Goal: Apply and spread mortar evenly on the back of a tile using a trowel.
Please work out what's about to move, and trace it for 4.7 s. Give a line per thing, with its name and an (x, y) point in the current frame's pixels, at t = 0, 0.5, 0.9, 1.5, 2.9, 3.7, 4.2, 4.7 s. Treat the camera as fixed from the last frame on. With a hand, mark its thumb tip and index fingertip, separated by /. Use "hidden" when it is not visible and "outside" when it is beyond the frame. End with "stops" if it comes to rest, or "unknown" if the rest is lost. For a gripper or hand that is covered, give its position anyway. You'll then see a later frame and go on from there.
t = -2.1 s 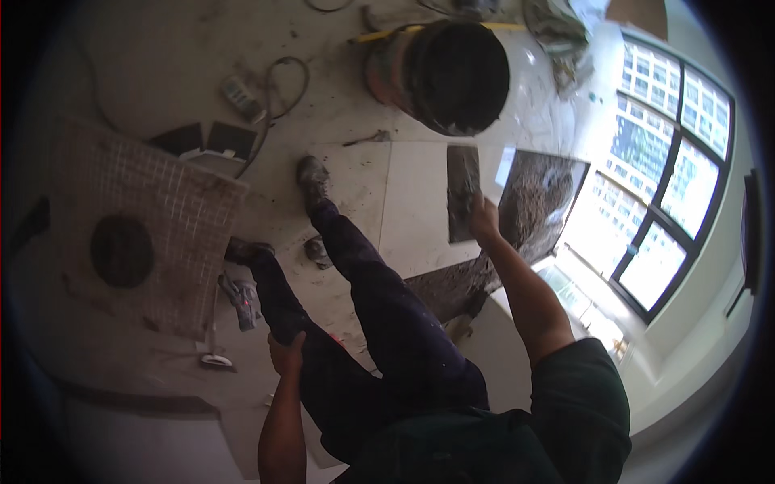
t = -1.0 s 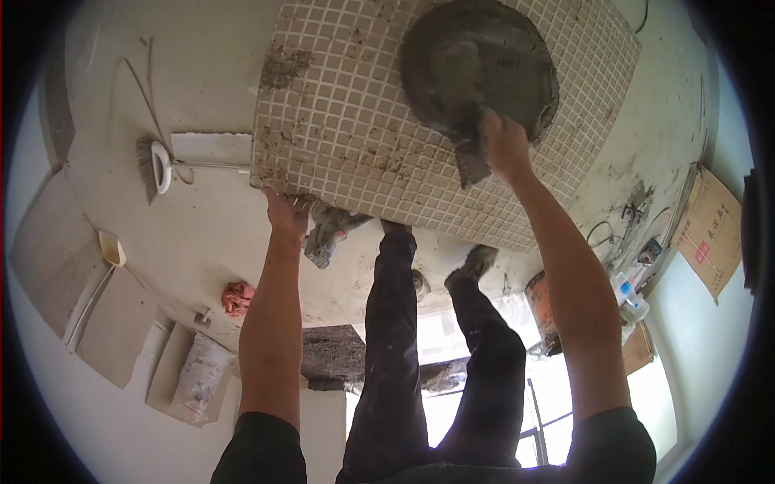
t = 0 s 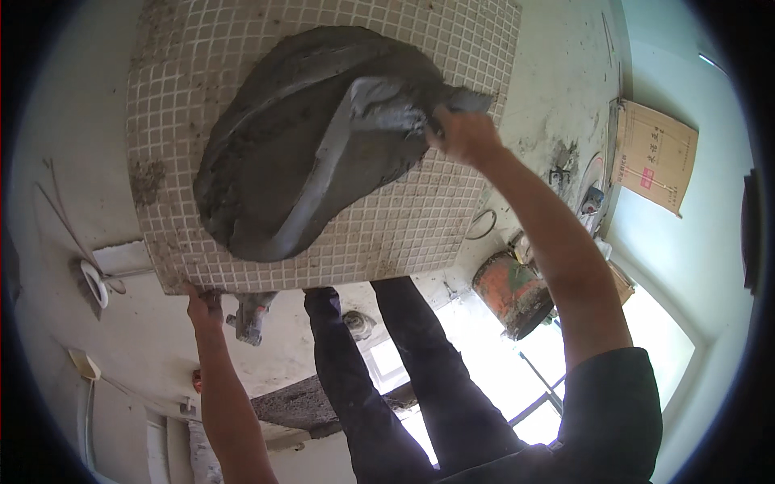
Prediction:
rectangular metal trowel: (421, 106) (329, 91) (312, 167) (424, 15) outside outside outside (211, 148)
left hand: (190, 281)/(199, 273) (184, 286)/(197, 275) (197, 278)/(208, 269) (195, 278)/(206, 270) (163, 256)/(173, 253) (172, 246)/(181, 247) (171, 255)/(180, 254) (175, 254)/(182, 257)
right hand: (429, 128)/(445, 120) (348, 75)/(355, 103) (329, 184)/(343, 166) (416, 6)/(434, 19) outside outside outside (213, 138)/(248, 129)

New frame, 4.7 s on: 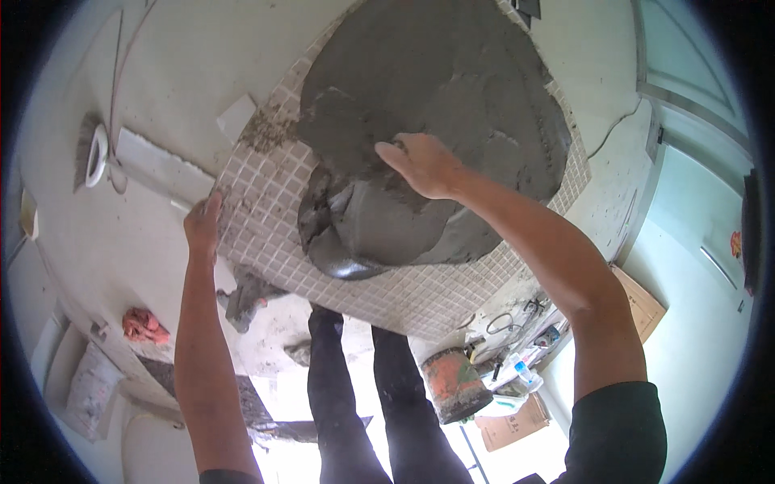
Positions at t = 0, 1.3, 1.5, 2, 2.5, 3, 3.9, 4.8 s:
rectangular metal trowel: (363, 151) (332, 251) (385, 271) (420, 252) (437, 298) (471, 290) (398, 267) (351, 259)
left hand: (217, 198)/(217, 204) (205, 225)/(219, 219) (206, 218)/(216, 213) (189, 223)/(199, 218) (195, 225)/(205, 217) (183, 223)/(200, 216) (166, 220)/(179, 218) (325, 439)/(319, 417)
right hand: (380, 149)/(402, 163) (335, 250)/(367, 240) (390, 273)/(409, 258) (436, 255)/(457, 245) (443, 310)/(459, 301) (482, 308)/(488, 297) (403, 284)/(416, 279) (347, 282)/(351, 276)

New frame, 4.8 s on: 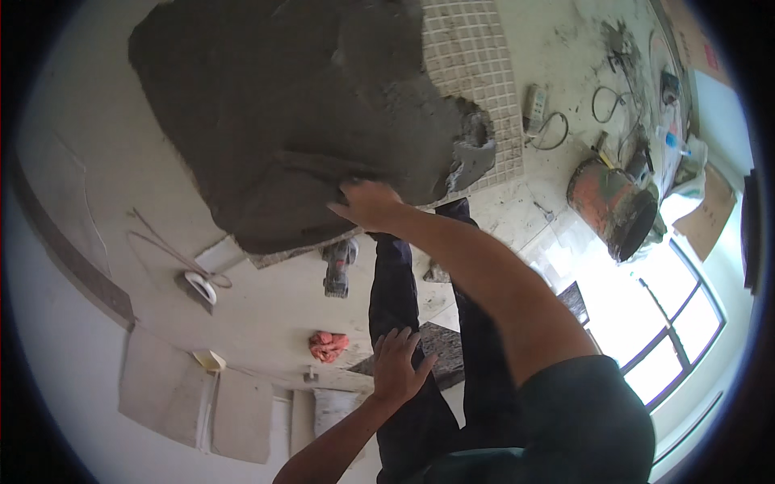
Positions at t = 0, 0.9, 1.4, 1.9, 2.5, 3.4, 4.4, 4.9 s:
rectangular metal trowel: (325, 189) (486, 126) (490, 170) (500, 199) (498, 167) (418, 60) (440, 6) (437, 104)
left hand: (432, 356)/(416, 334) (391, 348)/(376, 322) (388, 349)/(374, 324) (394, 350)/(381, 326) (399, 352)/(387, 328) (401, 354)/(387, 329) (420, 338)/(401, 316) (422, 335)/(401, 313)
right hand: (330, 209)/(349, 196) (474, 126)/(462, 143) (487, 179)/(473, 189) (504, 207)/(491, 214) (497, 197)/(491, 199) (438, 63)/(415, 74) (440, 6)/(454, 18) (445, 110)/(427, 123)

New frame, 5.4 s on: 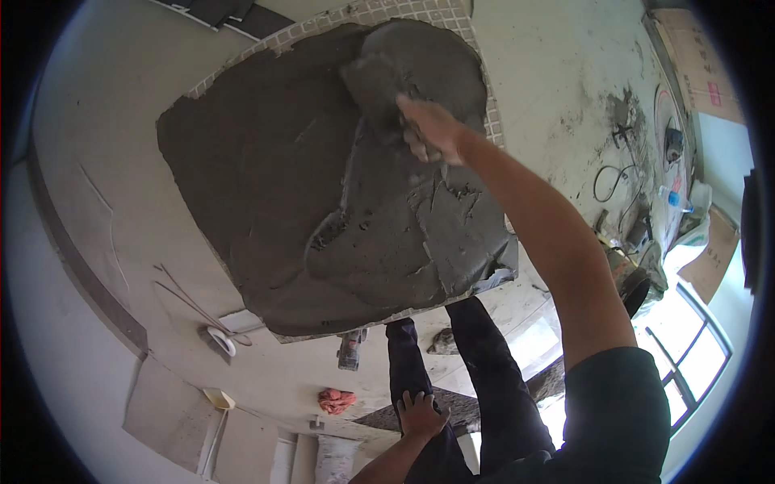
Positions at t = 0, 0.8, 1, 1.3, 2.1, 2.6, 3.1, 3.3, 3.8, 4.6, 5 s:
rectangular metal trowel: (385, 106) (448, 31) (408, 83) (438, 59) (232, 135) (216, 126) (217, 60) (251, 64) (189, 129) (211, 252) (233, 265)
left hand: (447, 409)/(428, 395) (457, 403)/(435, 392) (447, 408)/(430, 394) (432, 405)/(401, 387) (434, 401)/(406, 387) (438, 398)/(413, 384) (443, 397)/(418, 384) (441, 401)/(415, 388) (442, 397)/(418, 383) (450, 388)/(428, 376) (453, 384)/(431, 371)
right hand: (397, 102)/(401, 127) (450, 28)/(455, 45) (423, 72)/(419, 95) (443, 49)/(443, 68) (225, 123)/(238, 135) (199, 125)/(228, 109) (212, 60)/(219, 55) (237, 56)/(261, 49) (178, 124)/(200, 106) (203, 252)/(221, 244) (234, 280)/(248, 266)

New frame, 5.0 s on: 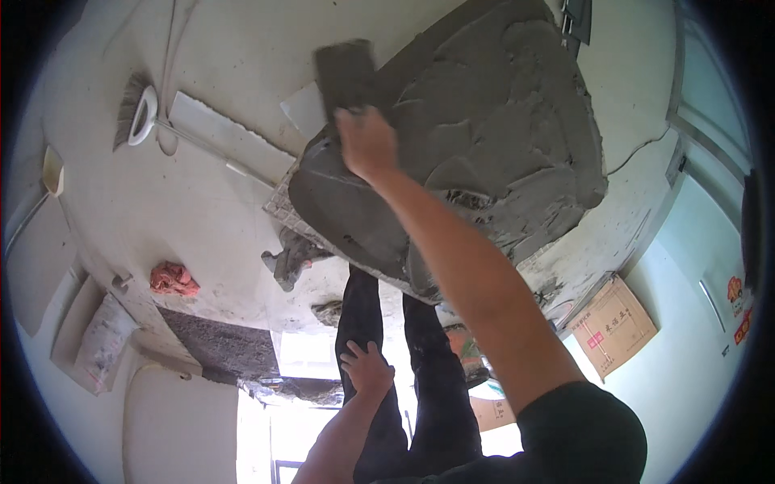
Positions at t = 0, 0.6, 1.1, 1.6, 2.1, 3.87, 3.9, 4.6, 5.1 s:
rectangular metal trowel: (350, 103) (258, 182) (281, 221) (296, 239) (330, 283) (421, 246) (413, 240) (457, 185) (528, 257)
left hand: (387, 366)/(368, 345) (387, 364)/(369, 344) (391, 362)/(371, 346) (395, 356)/(376, 342) (367, 388)/(349, 373) (319, 384)/(310, 363) (320, 385)/(311, 364) (340, 374)/(326, 351) (357, 373)/(344, 352)
right hand: (336, 117)/(355, 121) (244, 200)/(267, 198) (280, 248)/(296, 234) (300, 256)/(307, 242) (341, 305)/(341, 294) (410, 271)/(410, 263) (402, 264)/(402, 255) (445, 192)/(443, 195) (529, 262)/(515, 262)

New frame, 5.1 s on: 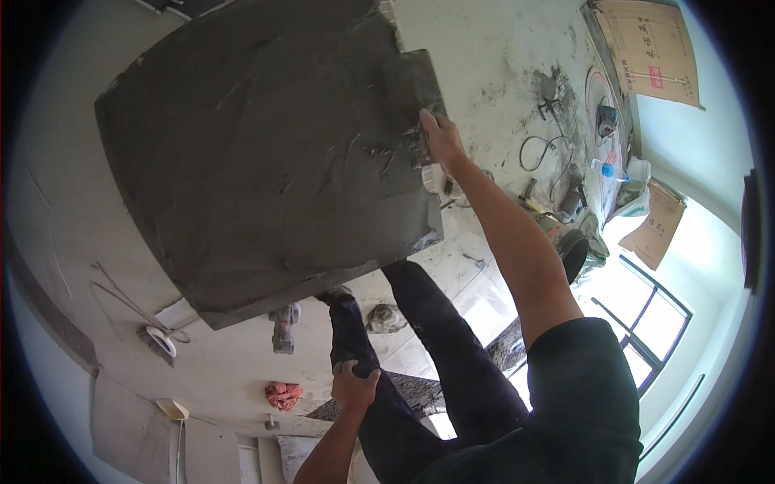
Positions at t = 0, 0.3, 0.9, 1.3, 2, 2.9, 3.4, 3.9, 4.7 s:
rectangular metal trowel: (417, 106) (398, 33) (410, 1) (420, 20) (409, 159) (425, 88) (426, 90) (437, 197) (365, 27)
left hand: (377, 372)/(354, 362) (386, 374)/(362, 366) (408, 375)/(382, 371) (410, 375)/(385, 371) (404, 380)/(381, 374) (401, 385)/(378, 377) (405, 379)/(380, 372) (392, 371)/(367, 361) (378, 377)/(356, 364)
right hand: (420, 110)/(417, 126) (402, 27)/(402, 44) outside/(414, 1) (421, 3)/(423, 20) (430, 161)/(424, 178) (434, 100)/(447, 96) (437, 81)/(437, 97) (442, 205)/(441, 211) (377, 13)/(371, 37)

